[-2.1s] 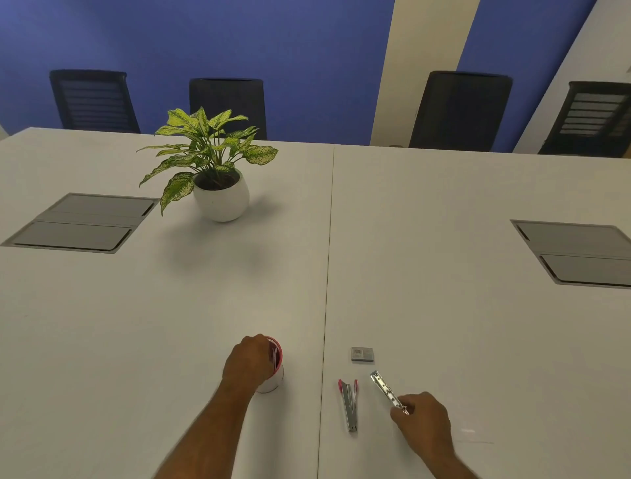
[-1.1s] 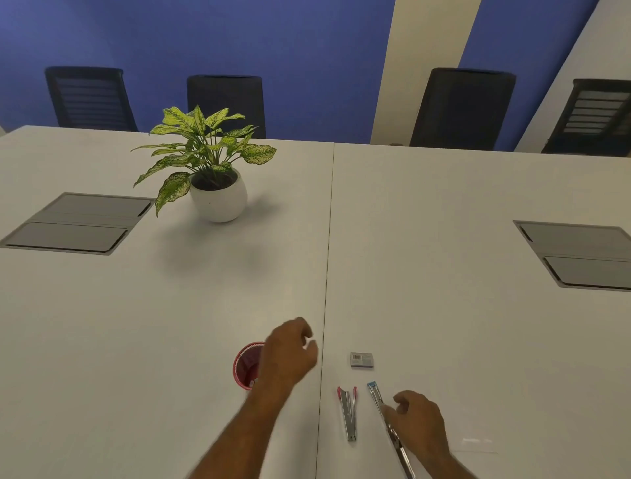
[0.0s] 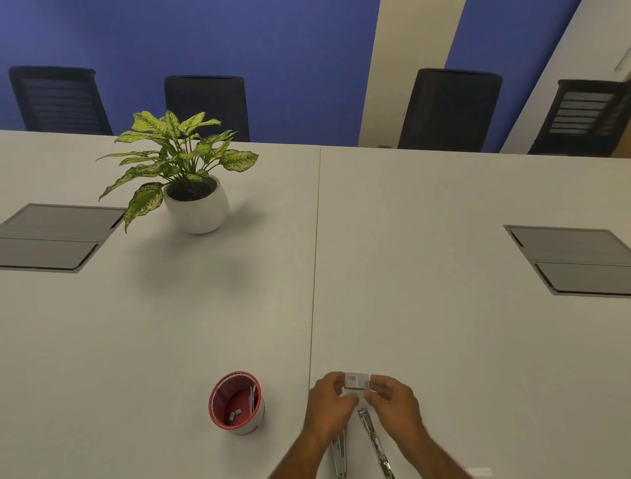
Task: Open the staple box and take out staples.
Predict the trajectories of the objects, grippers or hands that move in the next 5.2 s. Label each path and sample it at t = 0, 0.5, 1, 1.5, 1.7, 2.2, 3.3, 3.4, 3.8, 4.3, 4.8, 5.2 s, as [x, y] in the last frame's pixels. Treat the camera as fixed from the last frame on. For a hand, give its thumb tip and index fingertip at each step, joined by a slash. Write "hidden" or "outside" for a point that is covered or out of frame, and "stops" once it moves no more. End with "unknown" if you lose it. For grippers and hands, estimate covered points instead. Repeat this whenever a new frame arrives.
small staple box: [357, 381] [362, 384] [361, 398] [359, 404] [358, 409] [356, 419] [358, 419] [359, 419] [357, 420] [349, 417] [350, 422] [358, 424]
strip of staples: hidden hidden hidden hidden hidden hidden hidden hidden [384, 411] [408, 460] [411, 462] [413, 471]
left hand: [355, 399]/[351, 378] [359, 387]/[346, 386] [362, 402]/[345, 404] [352, 405]/[352, 406] [353, 413]/[343, 403] [364, 445]/[353, 410] [367, 443]/[355, 408] [367, 444]/[355, 410] [362, 443]/[351, 409] [353, 440]/[340, 409] [354, 445]/[342, 413] [363, 449]/[352, 416]
right hand: [366, 396]/[367, 381] [374, 391]/[383, 383] [372, 407]/[381, 392] [369, 413]/[373, 392] [368, 419]/[372, 401] [380, 419]/[380, 405] [381, 416]/[388, 429] [383, 416]/[391, 427] [388, 409]/[388, 417] [408, 448]/[416, 460] [415, 455]/[416, 460] [394, 427]/[386, 429]

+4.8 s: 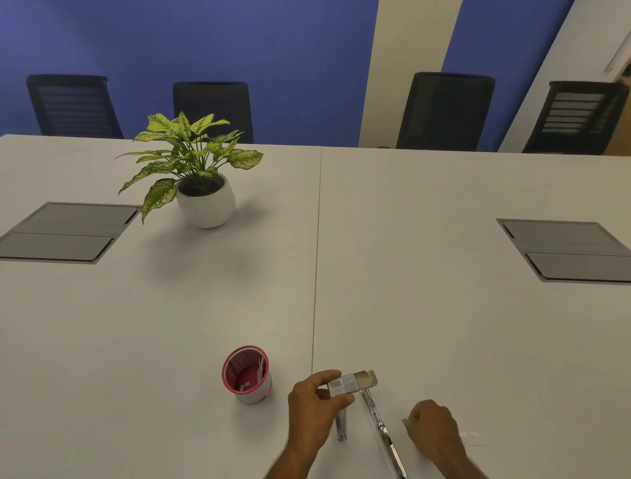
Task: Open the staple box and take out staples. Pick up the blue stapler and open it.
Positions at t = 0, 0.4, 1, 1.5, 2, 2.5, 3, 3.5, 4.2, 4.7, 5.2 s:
blue metal stapler: [382, 429] [382, 429] [382, 429] [382, 429] [382, 429] [382, 429] [382, 429] [382, 429] [377, 416] [375, 398] [383, 403]
small staple box: [350, 383] [357, 386] [359, 387] [357, 384] [356, 384] [354, 377] [353, 358] stops
left hand: [354, 404]/[342, 377] [361, 407]/[351, 379] [366, 409]/[355, 380] [364, 404]/[355, 376] [361, 404]/[355, 377] [363, 390]/[350, 362] [342, 369]/[341, 352] [338, 379]/[332, 350] [337, 369]/[333, 357] [347, 362]/[349, 356] [362, 363]/[368, 357]
right hand: [410, 419]/[410, 424] [390, 391]/[382, 392] [379, 381]/[375, 383] [372, 380]/[370, 382] [370, 383]/[371, 381] [364, 380]/[365, 377] [366, 374]/[362, 361] [367, 384]/[357, 370] [366, 410]/[378, 404] [366, 400]/[368, 397] [368, 372]/[375, 389]

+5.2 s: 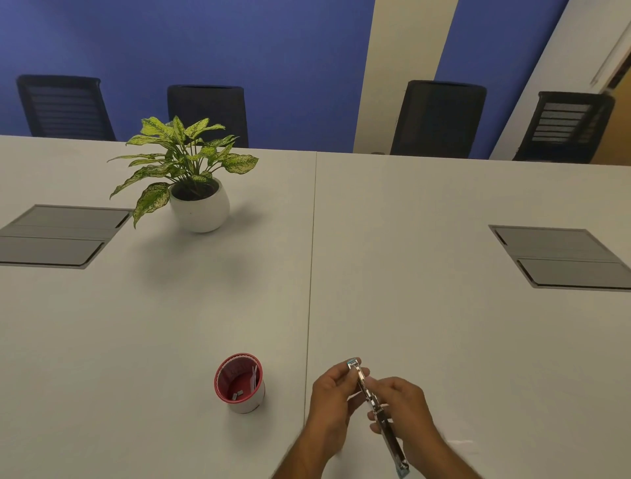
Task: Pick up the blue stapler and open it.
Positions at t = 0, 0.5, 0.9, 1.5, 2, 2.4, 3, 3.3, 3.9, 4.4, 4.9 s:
blue metal stapler: [378, 413] [384, 417] [385, 421] [378, 417] [368, 406] [359, 403] [361, 411] [363, 411] [371, 411] [353, 386] [356, 385]
strip of staples: [403, 437] [403, 437] [403, 437] [403, 437] [403, 437] [403, 437] [396, 414] [391, 400] [383, 374] [356, 391] [359, 390]
left hand: [357, 372]/[362, 365] [362, 378]/[367, 370] [360, 382]/[362, 374] [347, 378]/[352, 371] [337, 374]/[342, 365] [328, 374]/[333, 365] [328, 382]/[333, 373] [330, 381]/[335, 373] [341, 379]/[344, 372] stops
right hand: [363, 381]/[369, 399] [363, 374]/[370, 403] [366, 393]/[371, 409] [380, 403]/[368, 405] [383, 400]/[373, 396] [403, 441]/[399, 427] [411, 445]/[401, 438] [403, 441]/[390, 426] [385, 382]/[385, 381] [353, 396]/[354, 380] [358, 398]/[360, 380]

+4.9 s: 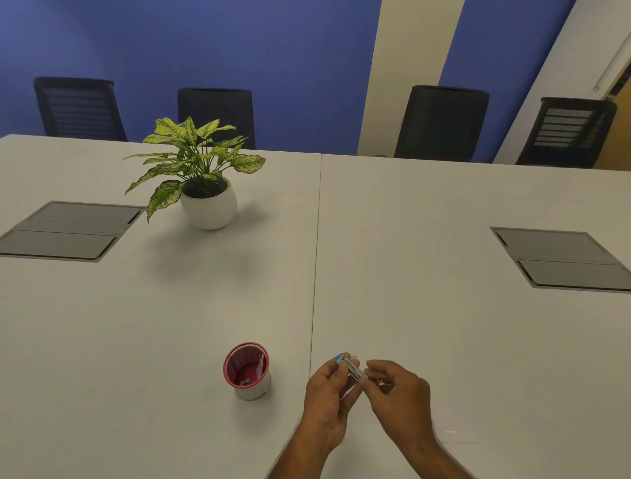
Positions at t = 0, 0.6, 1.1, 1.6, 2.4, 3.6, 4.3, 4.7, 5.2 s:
blue metal stapler: [358, 374] [359, 377] [363, 382] [365, 395] [374, 401] [365, 390] [351, 396] [350, 400] [349, 395]
left hand: [345, 367]/[350, 358] [345, 369]/[351, 360] [349, 378]/[348, 362] [356, 394]/[357, 384] [346, 378]/[358, 374] [344, 364]/[359, 368] [310, 349]/[363, 365] [317, 353]/[361, 375] [320, 353]/[358, 376]
right hand: [360, 383]/[362, 366] [359, 382]/[364, 362] [367, 388]/[369, 388] [368, 397]/[370, 397] [371, 403]/[375, 400] [356, 394]/[365, 381] [352, 393]/[345, 399] stops

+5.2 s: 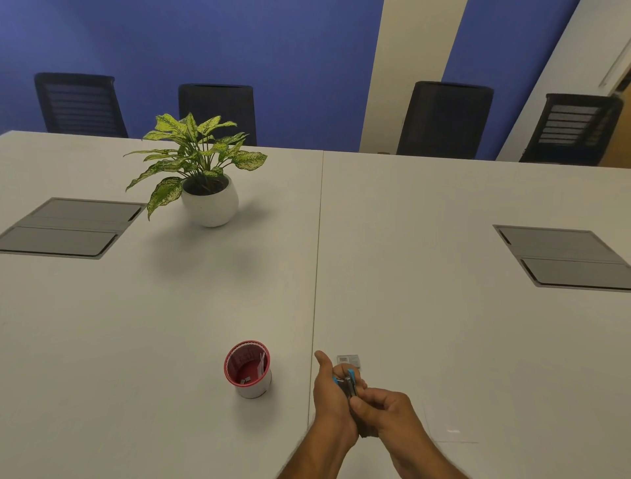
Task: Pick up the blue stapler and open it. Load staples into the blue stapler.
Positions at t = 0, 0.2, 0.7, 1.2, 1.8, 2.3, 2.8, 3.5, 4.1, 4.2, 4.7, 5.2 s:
blue metal stapler: [350, 394] [349, 392] [350, 377] [338, 390] [342, 397] [344, 400] [344, 393] [343, 385] [343, 384] [337, 381] [349, 386] [357, 387]
small white paper: [451, 425] [451, 425] [451, 425] [444, 423] [438, 422] [430, 401] [385, 392] [381, 390] [381, 395] [380, 388] [387, 379] [393, 383]
left hand: [321, 352]/[360, 375] [321, 349]/[359, 373] [367, 359]/[377, 372] [351, 372]/[351, 374] [361, 386]/[358, 390] [367, 390]/[363, 395] [369, 390]/[362, 387] [369, 386]/[361, 370] [368, 373]/[359, 363] [359, 362]/[356, 364] [379, 381]/[370, 376] [383, 384]/[375, 377]
right hand: [352, 397]/[344, 397] [351, 397]/[343, 396] [357, 388]/[348, 383] [421, 418]/[434, 398] [437, 423]/[443, 397] [437, 416]/[431, 407] [392, 407]/[395, 396] [385, 406]/[388, 377] [384, 401]/[382, 388] [385, 397]/[383, 389] [384, 391]/[384, 387] [386, 392]/[390, 386]

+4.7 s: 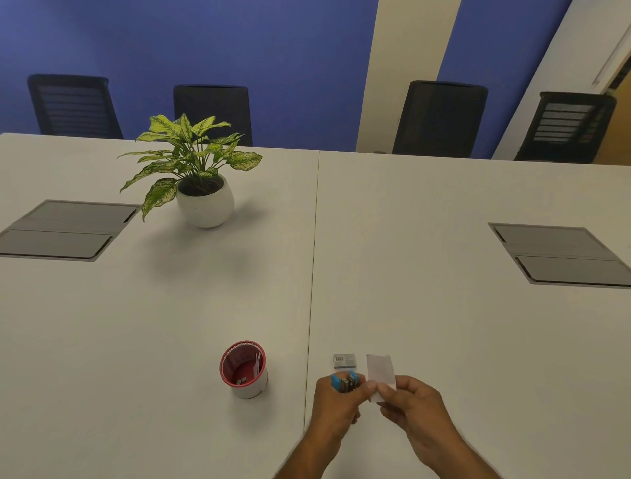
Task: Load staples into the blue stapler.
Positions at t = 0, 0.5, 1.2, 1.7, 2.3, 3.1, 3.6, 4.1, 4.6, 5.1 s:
blue metal stapler: [344, 385] [351, 386] [348, 383] [347, 381] [349, 382] [353, 388] [356, 384] [368, 372] [407, 382] [396, 396]
small white paper: [381, 377] [387, 381] [379, 378] [380, 378] [384, 381] [388, 390] [383, 380] [378, 390] [363, 380] [365, 367]
left hand: [374, 380]/[365, 375] [378, 382]/[370, 376] [371, 383]/[364, 376] [372, 383]/[366, 375] [374, 385]/[363, 376] [379, 395]/[374, 393] [366, 384]/[371, 392] [366, 391]/[367, 389] [348, 381]/[358, 374] [353, 372]/[358, 356]
right hand: [378, 389]/[379, 385] [381, 391]/[385, 384] [385, 390]/[384, 389] [385, 376]/[381, 378] [390, 369]/[385, 368] [392, 374]/[390, 373] [342, 398]/[359, 380] [376, 367]/[380, 355] [407, 360]/[392, 360] [392, 374]/[378, 383]

